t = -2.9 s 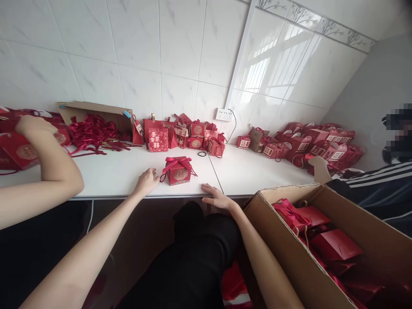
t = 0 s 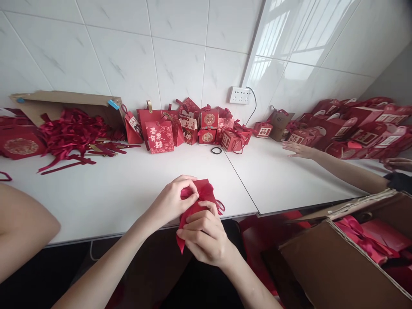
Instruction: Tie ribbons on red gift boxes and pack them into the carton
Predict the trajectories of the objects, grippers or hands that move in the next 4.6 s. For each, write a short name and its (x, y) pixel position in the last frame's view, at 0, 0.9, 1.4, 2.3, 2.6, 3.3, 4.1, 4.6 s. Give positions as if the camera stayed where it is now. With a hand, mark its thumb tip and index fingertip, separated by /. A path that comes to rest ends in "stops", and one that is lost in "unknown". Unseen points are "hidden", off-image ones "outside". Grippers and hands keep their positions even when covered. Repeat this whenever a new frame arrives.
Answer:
red gift box with ribbon bow: (199, 203) (197, 203) (195, 206) (199, 207) (199, 208) (268, 237) (283, 240) (290, 245)
left hand: (196, 193)/(195, 197) (197, 195)/(196, 198) (180, 181)/(175, 180) (180, 192)/(174, 207) (185, 195)/(185, 201) (282, 300)/(286, 305) (275, 290)/(279, 291) (283, 298)/(289, 300)
right hand: (186, 232)/(177, 234) (211, 208)/(215, 230) (228, 178)/(228, 197) (217, 189)/(218, 197) (204, 226)/(215, 181) (259, 254)/(335, 241) (269, 256)/(354, 253) (277, 257)/(368, 258)

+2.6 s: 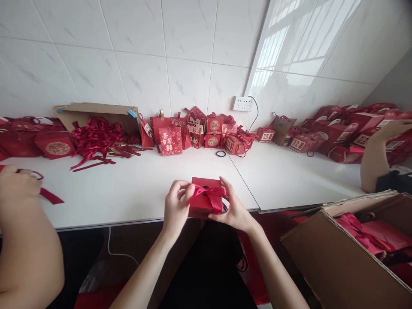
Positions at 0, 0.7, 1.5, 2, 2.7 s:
red gift box with ribbon bow: (206, 198) (262, 214) (274, 217) (279, 221) (274, 223)
left hand: (195, 186)/(194, 192) (269, 253)/(272, 257) (265, 249)/(269, 251) (271, 255)/(276, 257) (279, 273)/(290, 277)
right hand: (210, 214)/(220, 177) (256, 231)/(309, 212) (264, 233)/(323, 220) (270, 233)/(332, 223) (268, 238)/(328, 223)

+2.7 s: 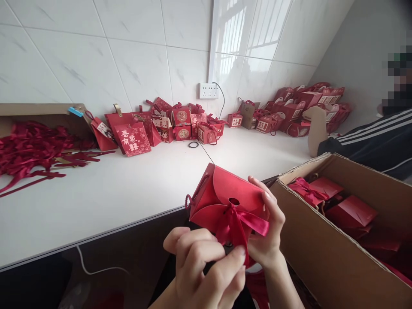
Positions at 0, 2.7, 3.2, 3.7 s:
red gift box with ribbon bow: (229, 204) (367, 222) (345, 231) (345, 232)
right hand: (229, 218)/(266, 194) outside/(378, 223) (398, 269)/(383, 225) (333, 258)/(406, 233)

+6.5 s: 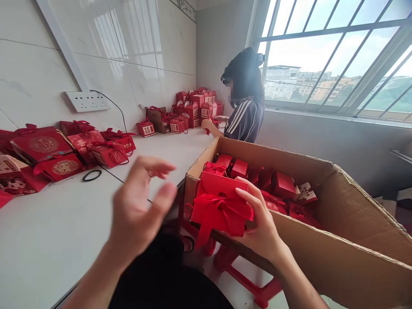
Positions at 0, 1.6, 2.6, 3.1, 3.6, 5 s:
red gift box with ribbon bow: (222, 204) (236, 203) (262, 190) (270, 191) (295, 161) (250, 174)
left hand: (182, 190)/(180, 176) (192, 187)/(192, 195) unknown
right hand: (222, 224)/(234, 190) (241, 221)/(254, 191) (281, 185)/(264, 186) (298, 187)/(279, 188) (299, 170)/(304, 149) (252, 172)/(237, 177)

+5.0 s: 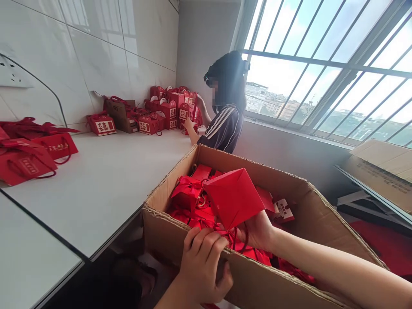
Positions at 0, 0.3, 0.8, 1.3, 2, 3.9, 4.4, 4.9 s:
red gift box with ribbon bow: (233, 198) (231, 199) (222, 199) (228, 187) (221, 205) hidden hidden hidden
left hand: (226, 259)/(229, 241) (226, 259)/(228, 242) (236, 266)/(246, 239) outside (214, 233)/(218, 236) (104, 284)/(117, 257) unknown
right hand: (236, 196)/(218, 200) (234, 195)/(216, 200) (237, 192)/(223, 204) (227, 210)/(242, 174) (226, 222)/(240, 182) unknown

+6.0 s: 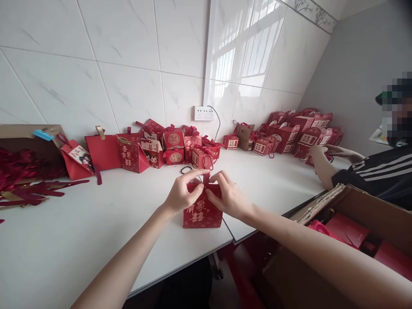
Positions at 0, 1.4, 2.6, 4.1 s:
red floral triangular gift box with loop handle: (203, 206) (206, 208) (207, 207) (201, 192)
left hand: (203, 181)/(210, 175) (204, 187)/(201, 169) (205, 186)/(200, 181) (200, 208)/(188, 183)
right hand: (209, 188)/(210, 187) (212, 186)/(210, 189) (212, 186)/(211, 191) (227, 169)/(223, 165)

